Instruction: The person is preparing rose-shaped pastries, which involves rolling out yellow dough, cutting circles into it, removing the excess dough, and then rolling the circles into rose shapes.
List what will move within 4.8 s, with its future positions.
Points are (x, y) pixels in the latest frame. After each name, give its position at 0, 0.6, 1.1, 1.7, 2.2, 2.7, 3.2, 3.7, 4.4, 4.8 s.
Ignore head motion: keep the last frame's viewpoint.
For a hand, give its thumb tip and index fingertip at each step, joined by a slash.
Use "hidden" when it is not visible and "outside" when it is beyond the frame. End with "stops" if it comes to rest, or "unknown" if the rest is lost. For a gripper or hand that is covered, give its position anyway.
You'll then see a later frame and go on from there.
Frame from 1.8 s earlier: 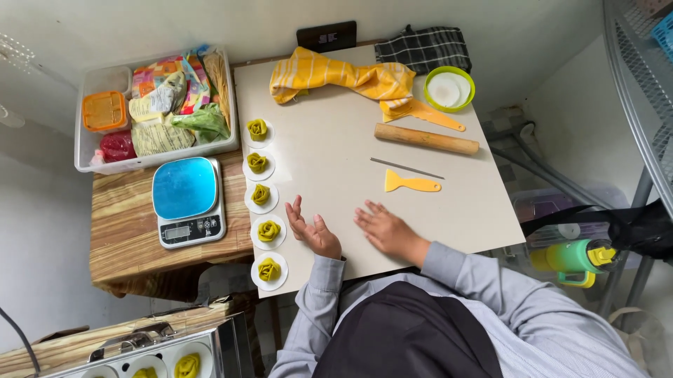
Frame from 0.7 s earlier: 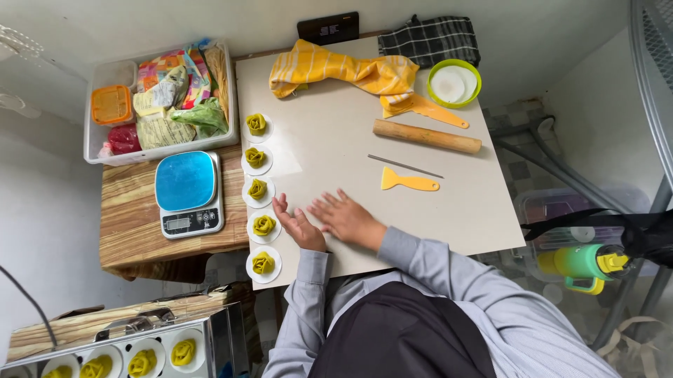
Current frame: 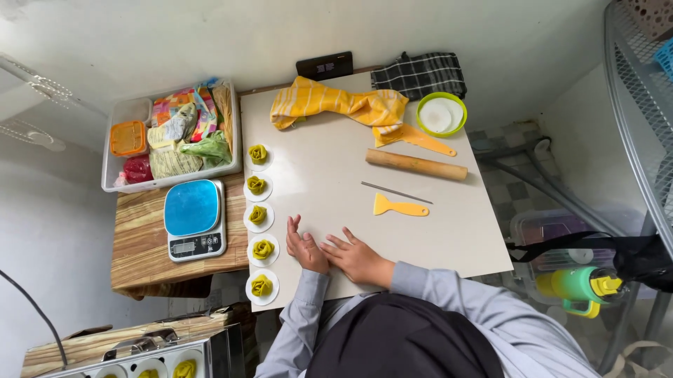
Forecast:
wooden rolling pin: (416, 165) (416, 165) (416, 165) (419, 167) (359, 222) (358, 222) (361, 221) (359, 223) (360, 225) (353, 214)
left hand: (303, 234)/(286, 217) (308, 231)/(291, 214) (348, 236)/(332, 216) (362, 229)/(352, 215) (327, 207)/(315, 194) (336, 209)/(321, 195) (335, 209)/(323, 193) (332, 215)/(323, 197) (346, 217)/(320, 196) (335, 189)/(307, 177)
right hand: (335, 265)/(321, 253) (339, 265)/(337, 249) (346, 200)/(341, 185) (428, 180)/(431, 163) (376, 225)/(372, 208) (373, 206)/(371, 192) (376, 207)/(372, 174) (374, 208)/(367, 184) (371, 208)/(370, 179) (365, 191)/(365, 156)

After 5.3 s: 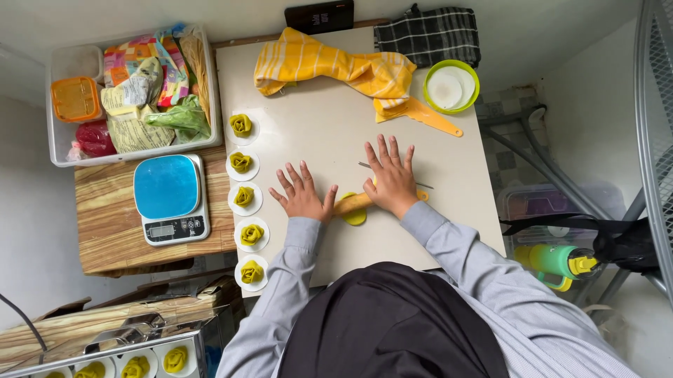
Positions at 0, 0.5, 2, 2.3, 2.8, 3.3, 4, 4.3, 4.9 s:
wooden rolling pin: (353, 203) (359, 216) (422, 195) (416, 197) (391, 209) (363, 217) (356, 199) (352, 190) (357, 203)
left hand: (336, 188)/(302, 163) (347, 218)/(325, 191) (338, 220)/(322, 205) (349, 213)/(342, 206) (306, 212)/(302, 196) (335, 205)/(319, 185) (332, 172)/(307, 156) (326, 156)/(301, 141) (333, 188)/(310, 170)
right hand: (370, 183)/(367, 145) (375, 205)/(371, 177) (435, 206)/(452, 200) (428, 209)/(445, 203) (407, 217)/(415, 203) (372, 224)/(380, 197) (374, 180)/(372, 156) (370, 165)/(371, 136) (376, 194)/(374, 167)

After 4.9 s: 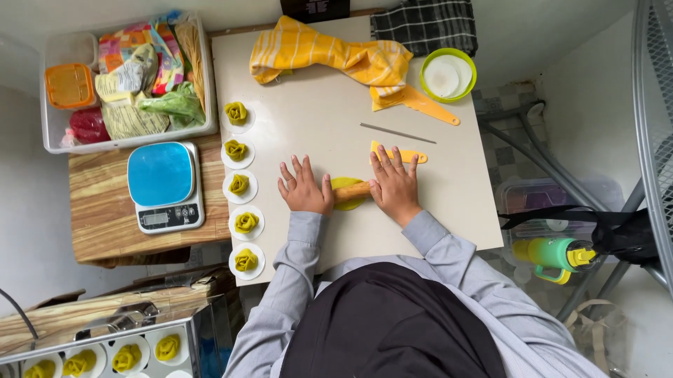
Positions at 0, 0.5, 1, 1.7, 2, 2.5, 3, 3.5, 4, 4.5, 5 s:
wooden rolling pin: (353, 191) (361, 209) (355, 208) (345, 177) (346, 181) (353, 205) (348, 186) (347, 186) (354, 199) (337, 139) (334, 137)
small yellow plastic scraper: (399, 154) (399, 154) (399, 154) (399, 154) (399, 154) (399, 154) (399, 154) (399, 154) (399, 154) (399, 154) (383, 159)
left hand: (329, 176)/(306, 158) (340, 218)/(317, 196) (339, 215)/(318, 193) (327, 156)/(302, 133) (326, 160)/(299, 139) (341, 211)/(314, 190) (333, 174)/(303, 151) (332, 175)/(301, 153) (340, 226)/(306, 203) (352, 229)/(330, 196) (355, 230)/(334, 198)
right hand: (372, 182)/(370, 155) (379, 217)/(384, 191) (373, 215)/(376, 197) (356, 151)/(358, 119) (356, 157)/(361, 125) (367, 206)/(373, 175) (357, 167)/(364, 136) (356, 170)/(364, 139) (369, 206)/(376, 186) (349, 147)/(357, 132) (382, 177)/(396, 151)

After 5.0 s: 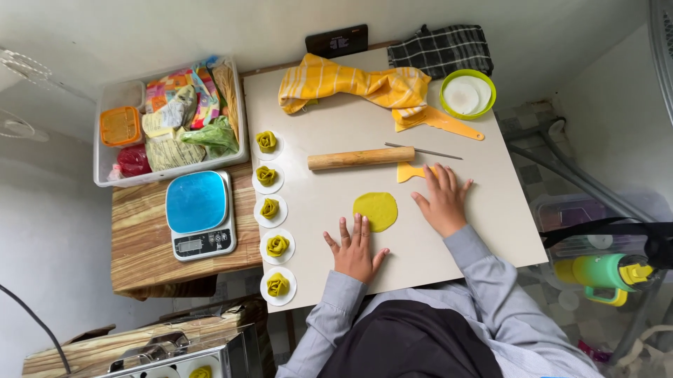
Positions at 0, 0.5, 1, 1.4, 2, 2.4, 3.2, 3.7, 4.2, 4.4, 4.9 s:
small yellow plastic scraper: (417, 172) (440, 188) (415, 189) (391, 188) (375, 193) (370, 188) (394, 191) (410, 193) (407, 227) (401, 237) (393, 240)
thin metal rod: (424, 151) (424, 151) (424, 151) (427, 141) (430, 136) stops
left hand: (388, 250)/(365, 218) (386, 229)/(367, 200) (393, 226)/(372, 198) (369, 216)/(343, 195) (372, 216)/(348, 193) (360, 213)/(331, 195) (332, 217)/(314, 198) (367, 213)/(348, 193) (354, 217)/(352, 199) (349, 222)/(346, 201) (367, 242)/(368, 209)
right hand: (413, 195)/(426, 168) (444, 198)/(442, 190) (417, 186)/(419, 185) (393, 188)/(398, 177) (379, 196)/(376, 181) (378, 179)/(368, 164) (334, 205)/(341, 208) (419, 187)/(425, 179) (410, 219)/(423, 221) (403, 228)/(415, 226) (386, 227)/(401, 233)

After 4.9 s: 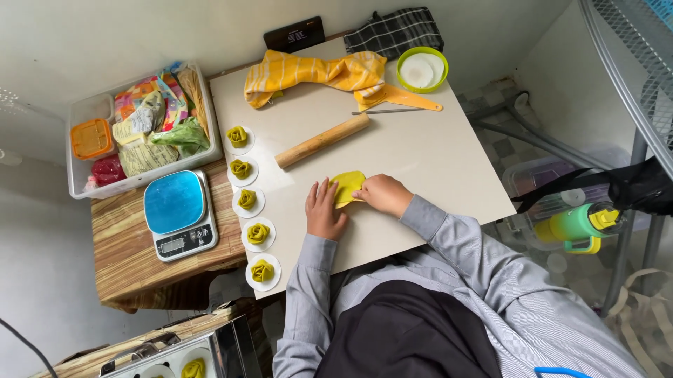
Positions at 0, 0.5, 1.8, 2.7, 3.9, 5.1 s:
yellow dough piece: (347, 188) (346, 180) (360, 192) (354, 181) stops
small yellow plastic scraper: (351, 195) (365, 179) (402, 179) (402, 169) (383, 167) (371, 174)
left hand: (341, 215)/(336, 183) (347, 189)/(351, 181) (346, 182)/(343, 175) (347, 185)/(335, 163) (300, 126)/(303, 126) (303, 123)/(305, 124)
right hand: (353, 194)/(369, 200) (368, 202)/(364, 171) (401, 184)/(402, 174) (394, 181)/(406, 158) (375, 168)/(377, 166) (368, 176)/(366, 172)

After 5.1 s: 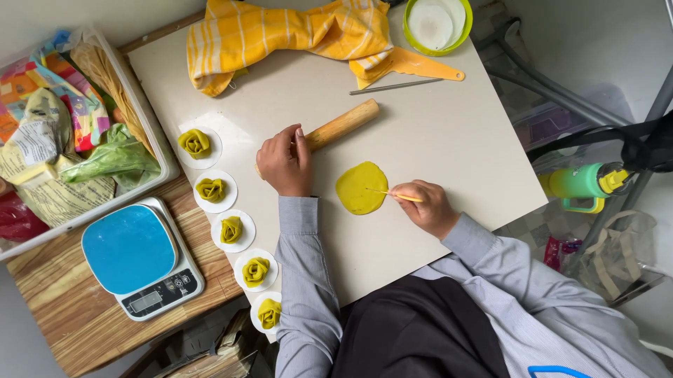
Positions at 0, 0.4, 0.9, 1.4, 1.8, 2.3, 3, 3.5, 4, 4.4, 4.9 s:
small yellow plastic scraper: (399, 195) (410, 170) (382, 176) (379, 174) (400, 149) (401, 162) (407, 160) (411, 158) (408, 160) (400, 158) (395, 158)
left hand: (295, 131)/(298, 130) (297, 129)/(300, 128) (296, 128)/(298, 126) (297, 127)/(299, 124) (298, 128)/(299, 124) (308, 161)/(308, 157) (336, 192)/(335, 190) (336, 191)/(334, 186) (337, 184)/(317, 164) (327, 175)/(321, 162) (304, 171)/(297, 156)
right hand: (394, 196)/(392, 193) (395, 169)/(401, 165) (372, 180)/(374, 169) (368, 178)/(372, 172) (386, 154)/(389, 149) (390, 159)/(391, 145) (395, 164)/(400, 140) (398, 164)/(406, 136) (396, 165)/(402, 138) (387, 163)/(392, 136) (384, 161)/(389, 134)

